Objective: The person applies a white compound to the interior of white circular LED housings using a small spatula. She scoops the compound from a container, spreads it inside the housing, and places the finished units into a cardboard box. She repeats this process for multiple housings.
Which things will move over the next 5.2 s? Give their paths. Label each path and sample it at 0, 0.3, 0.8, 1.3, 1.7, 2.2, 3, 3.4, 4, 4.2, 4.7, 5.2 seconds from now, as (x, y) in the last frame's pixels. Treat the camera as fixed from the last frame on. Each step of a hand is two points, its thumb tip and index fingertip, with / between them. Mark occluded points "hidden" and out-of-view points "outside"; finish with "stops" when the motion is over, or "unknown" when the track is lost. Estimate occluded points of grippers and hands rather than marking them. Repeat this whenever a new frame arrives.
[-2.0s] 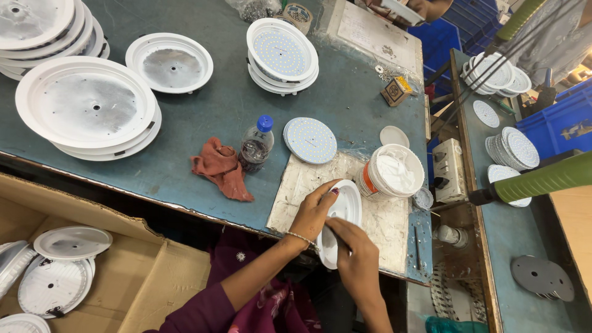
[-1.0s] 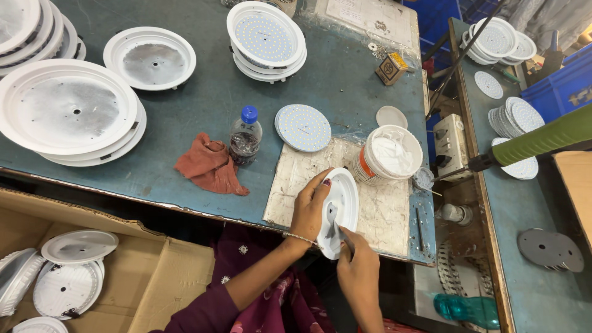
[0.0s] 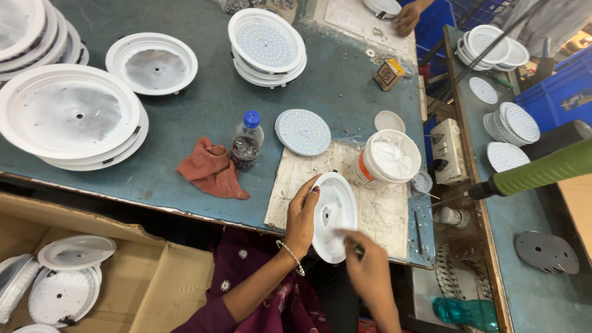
flat metal spatula: (355, 247) (339, 200) (352, 202) (354, 212) (343, 201) (345, 202) (348, 204) (342, 219) (334, 242) (348, 231) (342, 221) (340, 252)
left hand: (315, 191)/(320, 178) (318, 193)/(323, 180) (316, 196)/(324, 184) (315, 195)/(325, 182) (316, 192)/(328, 181) (315, 186)/(328, 177) (316, 187)/(327, 177) (312, 186)/(323, 177) (313, 186)/(324, 177) (314, 189)/(324, 179) (311, 196)/(323, 184) (306, 183)/(319, 175)
right hand: (349, 243)/(341, 228) (341, 210)/(340, 195) (346, 204)/(348, 212) (349, 216)/(350, 215) (339, 206)/(340, 197) (355, 250)/(342, 230) (348, 211)/(341, 194) (343, 250)/(333, 234) (344, 253)/(338, 236) (353, 237)/(349, 223) (337, 226)/(336, 203) (357, 258)/(334, 241)

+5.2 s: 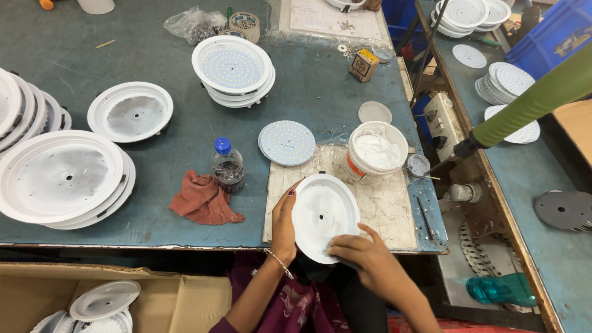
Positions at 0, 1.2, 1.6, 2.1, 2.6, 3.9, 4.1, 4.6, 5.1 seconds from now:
white round LED housing: (325, 218) (312, 216) stops
flat metal spatula: (339, 256) (369, 149) (375, 146) (380, 151) (385, 149) (356, 192) (356, 193) (363, 196) (343, 228)
round LED circuit board: (287, 142) (287, 142) (286, 145) (310, 150) (307, 183) (324, 212) (328, 215) (330, 220) (328, 225)
left hand: (292, 193)/(305, 183) (316, 153)/(279, 116) (313, 150)/(279, 112) (314, 133)/(303, 126) (280, 159)/(314, 160) (298, 196)/(325, 186) (311, 200)/(331, 195) (316, 203)/(340, 198) (317, 197)/(338, 197)
right hand: (357, 259)/(330, 246) (374, 153)/(373, 131) (375, 150)/(384, 128) (382, 155)/(383, 135) (384, 152)/(394, 136) (353, 193)/(353, 189) (347, 196)/(348, 195) (354, 198)/(358, 191) (337, 234)/(338, 216)

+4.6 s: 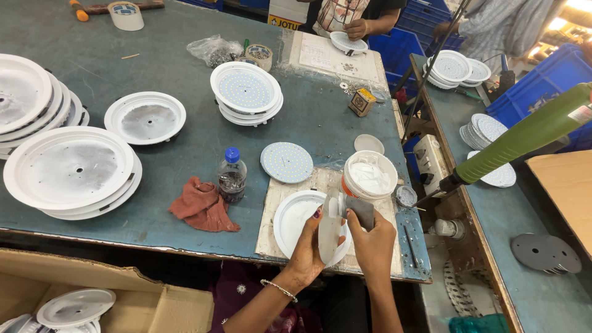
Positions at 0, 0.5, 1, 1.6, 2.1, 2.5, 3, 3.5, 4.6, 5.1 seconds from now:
flat metal spatula: (358, 212) (337, 238) (327, 235) (349, 231) (362, 242) (349, 248) (369, 224) (347, 247) (331, 220) (342, 234)
left hand: (315, 214)/(336, 213) (315, 209)/(335, 212) (307, 200)/(331, 204) (306, 200)/(336, 206) (303, 204)/(333, 205) (320, 218)/(328, 197) (310, 217)/(325, 200) (304, 215)/(329, 207) (306, 214)/(332, 215) (308, 207)/(334, 208)
right hand: (350, 212)/(354, 207) (332, 243)/(335, 226) (337, 241)/(328, 224) (355, 233)/(348, 219) (356, 243)/(355, 231) (341, 247)/(344, 238) (355, 229)/(360, 209) (341, 248)/(336, 234) (331, 233)/(333, 218) (341, 238)/(332, 219)

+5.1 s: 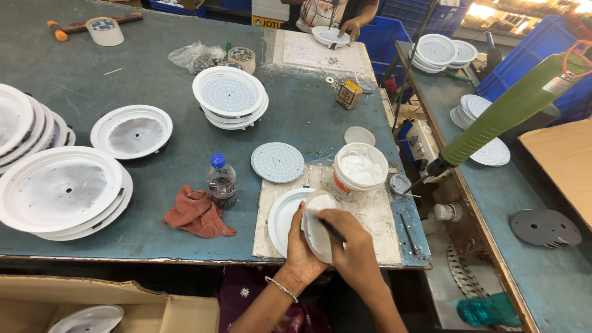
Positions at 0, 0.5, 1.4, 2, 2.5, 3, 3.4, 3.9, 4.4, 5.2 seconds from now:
flat metal spatula: (329, 228) (350, 236) (344, 226) (351, 223) stops
round LED circuit board: (320, 227) (315, 223) (285, 200) (325, 213) (350, 216) (337, 208) (331, 207) (334, 218) (339, 226) (342, 229)
thin black pick tool: (408, 235) (408, 235) (408, 235) (408, 235) (408, 235) (408, 235) (403, 225) (389, 227) (376, 233) (381, 212)
left hand: (299, 205)/(326, 203) (282, 200)/(320, 194) (260, 188)/(279, 178) (309, 199)/(307, 187) (359, 260)/(327, 181) (346, 247)/(331, 176) (338, 246)/(323, 175) (337, 257)/(335, 186) (337, 266)/(355, 199) (340, 276)/(340, 195)
right hand: (333, 232)/(322, 214) (350, 243)/(340, 225) (345, 222)/(342, 230) (345, 244)/(351, 235) (375, 240)/(372, 236) (383, 235)/(377, 229) (406, 234)/(410, 232) (395, 241)/(395, 233) (381, 245)/(381, 231) (377, 215)/(378, 205)

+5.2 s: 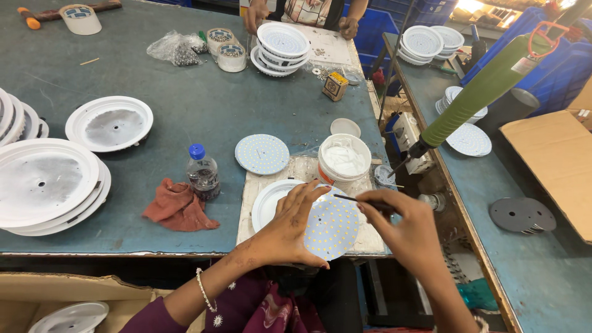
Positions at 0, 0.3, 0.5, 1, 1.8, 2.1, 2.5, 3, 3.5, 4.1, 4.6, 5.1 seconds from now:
round LED circuit board: (327, 222) (325, 220) (316, 213) (305, 201) (284, 184) (294, 177) (303, 158) (305, 160) (307, 167) (286, 172) (295, 194) (298, 203)
thin black pick tool: (359, 201) (341, 197) (354, 225) (383, 255) (337, 238) (331, 235) (344, 188) (334, 178) (335, 180) (386, 212) (386, 217) (384, 224)
small pale stick: hidden hidden hidden hidden hidden hidden hidden hidden hidden hidden (364, 234) (312, 241)
left hand: (326, 269)/(326, 189) (322, 268)/(321, 186) (323, 264)/(300, 177) (332, 246)/(271, 163) (250, 189)/(292, 163) (254, 170)/(305, 166) (266, 155)/(303, 151) (272, 157)/(301, 148) (274, 168)/(301, 164) (241, 178)/(294, 142) (262, 208)/(307, 182) (272, 222)/(313, 196)
right hand: (361, 208)/(362, 197) (349, 202)/(347, 194) (381, 232)/(380, 225) (396, 256)/(393, 249) (350, 257)/(349, 247) (337, 250)/(319, 235) (358, 206)/(349, 206) (344, 197)/(340, 192) (337, 197)/(325, 210) (387, 216)/(389, 214) (354, 233)/(353, 229) (308, 245)/(311, 238)

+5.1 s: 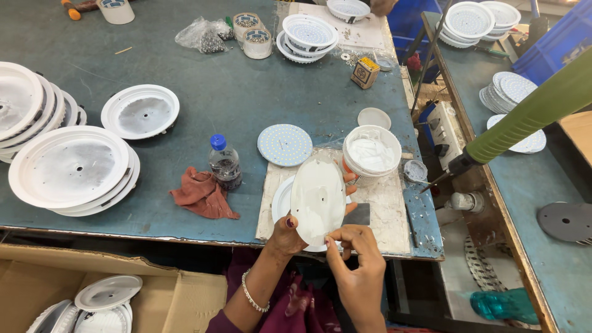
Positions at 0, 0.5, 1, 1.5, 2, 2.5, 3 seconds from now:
flat metal spatula: (357, 214) (357, 214) (357, 214) (357, 214) (357, 214) (366, 215) (385, 206)
round LED circuit board: (318, 200) (315, 216) (328, 230) (329, 228) (297, 190) (315, 203) (315, 210)
small pale stick: (332, 241) (335, 216) (339, 190) (349, 192) hidden hidden hidden
left hand: (290, 219)/(334, 193) (286, 227)/(327, 197) (306, 242)/(345, 209) (308, 241)/(345, 208) (306, 227)/(290, 153) (320, 241)/(311, 175) (287, 209)/(272, 195)
right hand: (327, 244)/(331, 238) (399, 205)/(404, 197) (344, 201)/(344, 187) (355, 198)/(358, 189) (386, 208)/(393, 205) (378, 212)/(374, 221) (400, 213)/(390, 220)

